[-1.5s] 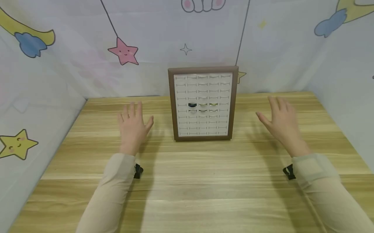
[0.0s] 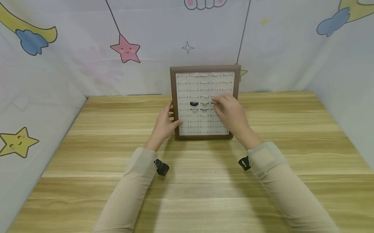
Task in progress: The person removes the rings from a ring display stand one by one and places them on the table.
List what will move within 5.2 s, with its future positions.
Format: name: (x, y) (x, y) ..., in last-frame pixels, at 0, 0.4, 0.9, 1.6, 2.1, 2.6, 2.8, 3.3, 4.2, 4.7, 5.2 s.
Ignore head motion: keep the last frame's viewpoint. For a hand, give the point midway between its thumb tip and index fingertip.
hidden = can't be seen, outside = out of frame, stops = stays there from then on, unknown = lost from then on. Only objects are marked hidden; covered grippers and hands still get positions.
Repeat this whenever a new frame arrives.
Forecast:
gold ring: (214, 104) (214, 103) (215, 103) (215, 104) (223, 98) (245, 100) (250, 104) (253, 115) (251, 121) stops
right hand: (209, 103) (207, 105) (209, 105) (211, 106) (221, 97) (239, 94) (244, 98) (249, 114) (248, 120) (251, 115) (249, 94)

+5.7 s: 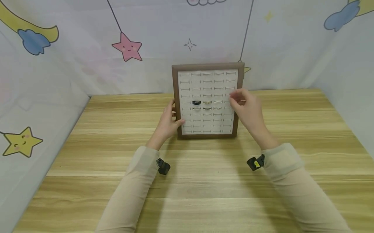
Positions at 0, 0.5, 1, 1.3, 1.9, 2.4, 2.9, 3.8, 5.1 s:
thin silver ring: (218, 109) (218, 108) (218, 108) (217, 108) (218, 108) (226, 101) (246, 98) (262, 113) (262, 120)
right hand: (226, 98) (215, 109) (214, 110) (214, 110) (215, 109) (224, 99) (242, 91) (258, 111) (259, 119)

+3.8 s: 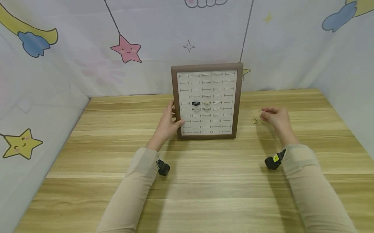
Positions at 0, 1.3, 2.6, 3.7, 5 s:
right hand: (257, 111) (258, 120) (231, 87) (202, 105) (206, 102)

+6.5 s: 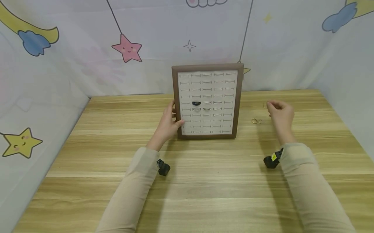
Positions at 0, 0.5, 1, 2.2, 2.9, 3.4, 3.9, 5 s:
gold ring: (266, 104) (267, 117) (268, 121) stops
right hand: (263, 102) (264, 115) (265, 119) (255, 94) (216, 100) (203, 109) stops

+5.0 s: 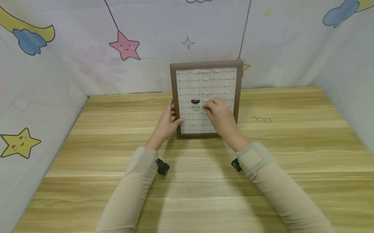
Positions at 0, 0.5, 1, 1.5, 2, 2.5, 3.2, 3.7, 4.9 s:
dark gold ring: (205, 107) (205, 107) (205, 107) (207, 105) (235, 88) (269, 96) (278, 118) (278, 120) (275, 121)
right hand: (201, 109) (202, 109) (202, 108) (205, 105) (231, 87) (262, 93) (272, 116) (273, 119) (272, 108)

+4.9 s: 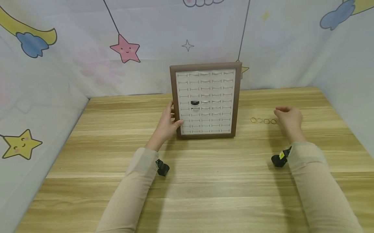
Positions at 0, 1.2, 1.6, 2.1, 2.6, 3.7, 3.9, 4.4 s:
wide black ring: (195, 103) (195, 103) (194, 103) (194, 103) (194, 103) (204, 98) (217, 90) (247, 82)
right hand: (270, 109) (203, 100) (193, 106) (192, 107) (191, 107) (201, 103) (213, 94) (242, 84)

